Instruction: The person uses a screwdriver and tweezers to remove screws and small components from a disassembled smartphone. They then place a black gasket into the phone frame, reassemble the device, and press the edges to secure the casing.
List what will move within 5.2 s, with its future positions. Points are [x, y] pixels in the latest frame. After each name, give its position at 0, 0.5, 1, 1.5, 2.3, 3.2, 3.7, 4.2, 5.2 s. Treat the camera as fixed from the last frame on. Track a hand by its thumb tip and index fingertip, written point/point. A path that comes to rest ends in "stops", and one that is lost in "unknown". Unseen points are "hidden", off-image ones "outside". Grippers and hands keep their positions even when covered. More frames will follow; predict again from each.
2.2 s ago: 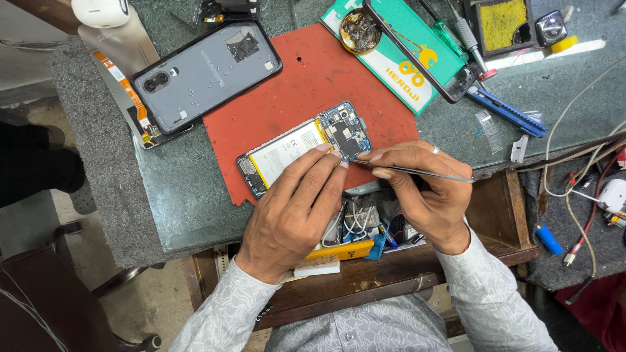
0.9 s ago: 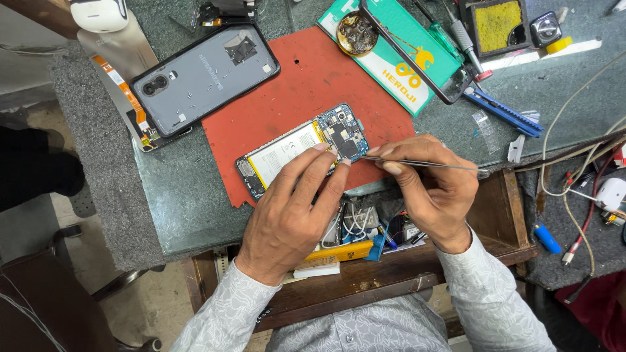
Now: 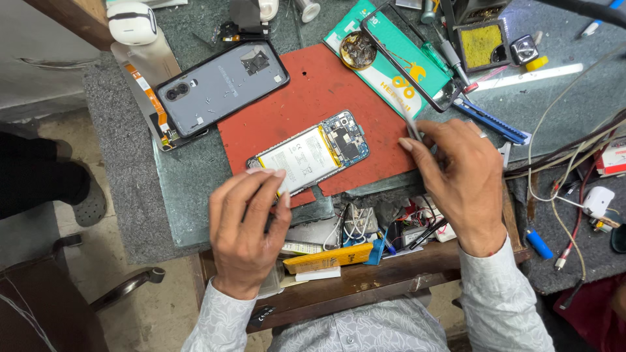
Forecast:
metal tweezers: [415, 132] [400, 114] stops
black phone frame gasket: [411, 59] [411, 59] [411, 59] [409, 38] [395, 50] [343, 141] [349, 136] [334, 148] [340, 130]
left hand: [288, 192]/[281, 173] [311, 208]/[316, 196] [340, 206]/[308, 150] [320, 201]/[293, 161] [327, 180]/[318, 151] [313, 165]/[319, 150] [310, 162]/[313, 140] [300, 153]/[313, 137] [308, 135]/[310, 106]
right hand: [404, 142]/[416, 127] [443, 109]/[462, 90] [419, 107]/[445, 79] [432, 101]/[446, 95] [426, 133]/[440, 123] [391, 200]/[399, 185] [384, 200]/[395, 188] [358, 230]/[386, 187] [382, 127]/[394, 93]

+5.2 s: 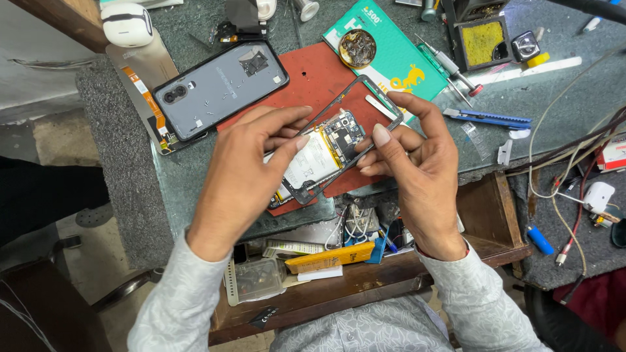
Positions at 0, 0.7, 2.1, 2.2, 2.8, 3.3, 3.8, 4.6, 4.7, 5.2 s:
black phone frame gasket: [337, 140] [314, 153] [306, 154] [306, 155] [303, 155] [303, 153] [305, 150] [306, 145] stops
left hand: [304, 140]/[306, 111] [292, 162]/[305, 124] [326, 177]/[311, 141] [326, 177]/[311, 141] [334, 181]/[306, 144] [334, 181]/[306, 142] [336, 182]/[309, 140] [337, 175]/[307, 138] [336, 174]/[308, 137] [332, 173]/[308, 136]
right hand: [379, 131]/[391, 96] [371, 141]/[371, 127] [349, 167]/[327, 136] [347, 167]/[326, 135] [350, 168]/[325, 138] [354, 162]/[327, 134] [353, 160]/[323, 130] [353, 160]/[331, 133] [351, 161]/[330, 132] [343, 161]/[325, 130]

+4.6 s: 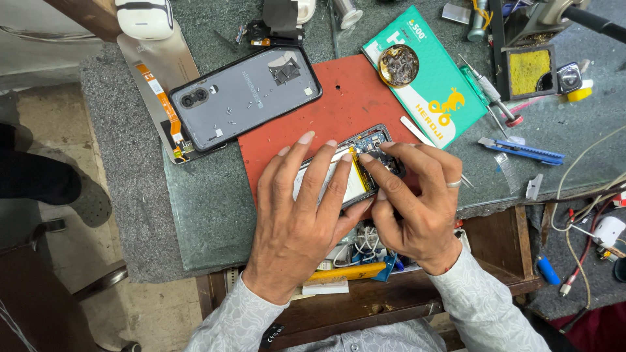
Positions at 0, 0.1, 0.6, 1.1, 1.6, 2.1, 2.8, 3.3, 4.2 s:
black phone frame gasket: [340, 171] [341, 170] [339, 170] [340, 170] [357, 193] [357, 193] [357, 193] [341, 192] [342, 181]
opened smartphone with white battery: [340, 174] [341, 174] [339, 173] [339, 174] [332, 186] stops
black motherboard cover with flap: [276, 26] [276, 26] [276, 26] [276, 26] [276, 26] [275, 8] [421, 188] [427, 195] [360, 163]
left hand: [366, 202]/[340, 161] [366, 201]/[341, 160] [361, 199]/[341, 158] [357, 202]/[342, 160] [319, 136]/[292, 84] [284, 12]/outside [395, 216]/[429, 213] [346, 227]/[336, 151] [343, 213]/[295, 116]
right hand: [385, 187]/[367, 157] [383, 188]/[365, 157] [374, 187]/[360, 153] [365, 177]/[358, 155] [404, 169]/[400, 146] [430, 170]/[424, 150] [466, 176]/[440, 128] [459, 203]/[449, 176] [399, 184]/[397, 168]

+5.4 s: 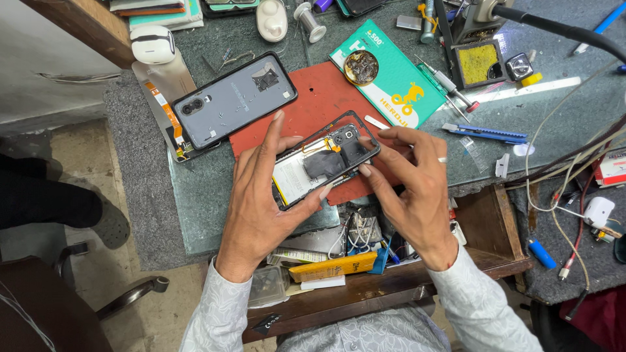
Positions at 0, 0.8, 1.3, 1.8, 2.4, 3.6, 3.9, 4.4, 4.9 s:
left hand: [327, 194]/[276, 113] [325, 196]/[273, 114] [325, 195]/[274, 114] [328, 196]/[275, 115] [328, 193]/[274, 112] [338, 191]/[321, 136] [347, 182]/[330, 129] stops
right hand: [365, 169]/[366, 142] [362, 169]/[342, 140] [362, 172]/[342, 141] [362, 170]/[349, 137] [368, 164]/[354, 134] [363, 163]/[351, 135] [364, 167]/[352, 135] [362, 169]/[350, 134] [369, 163]/[355, 133]

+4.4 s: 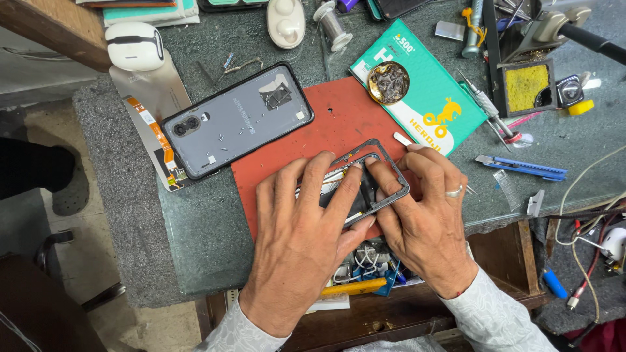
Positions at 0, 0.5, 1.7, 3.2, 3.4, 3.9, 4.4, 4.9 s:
black phone frame gasket: [342, 191] [343, 192] [345, 192] [344, 210] stops
opened smartphone with white battery: [330, 197] [330, 197] [331, 197] [340, 209] stops
left hand: [370, 227]/[352, 169] [370, 225]/[352, 169] [370, 227]/[356, 165] [369, 239]/[359, 169] stops
right hand: [380, 201]/[372, 165] [390, 196]/[378, 164] [381, 196]/[372, 167] [422, 227]/[416, 206] [410, 229]/[416, 202] [401, 223]/[406, 201] [403, 224]/[404, 205] [402, 198]/[395, 163]

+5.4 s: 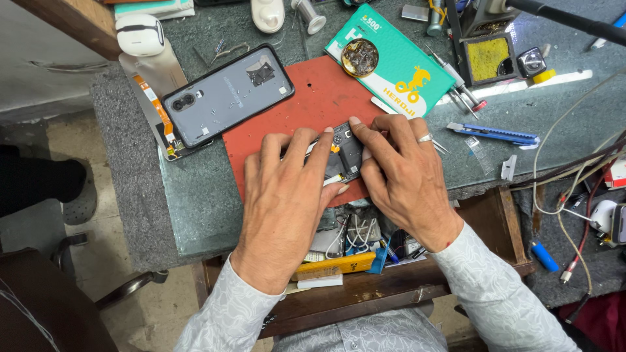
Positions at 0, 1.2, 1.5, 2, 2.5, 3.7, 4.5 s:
left hand: [344, 192]/[330, 133] [289, 220]/[248, 150] [289, 218]/[238, 148] [288, 220]/[249, 155] [311, 208]/[269, 154] [282, 221]/[250, 172] [321, 204]/[291, 151]
right hand: [371, 153]/[355, 120] [367, 159]/[354, 125] [365, 159]/[354, 125] [347, 181]/[357, 127] [341, 186]/[356, 128] stops

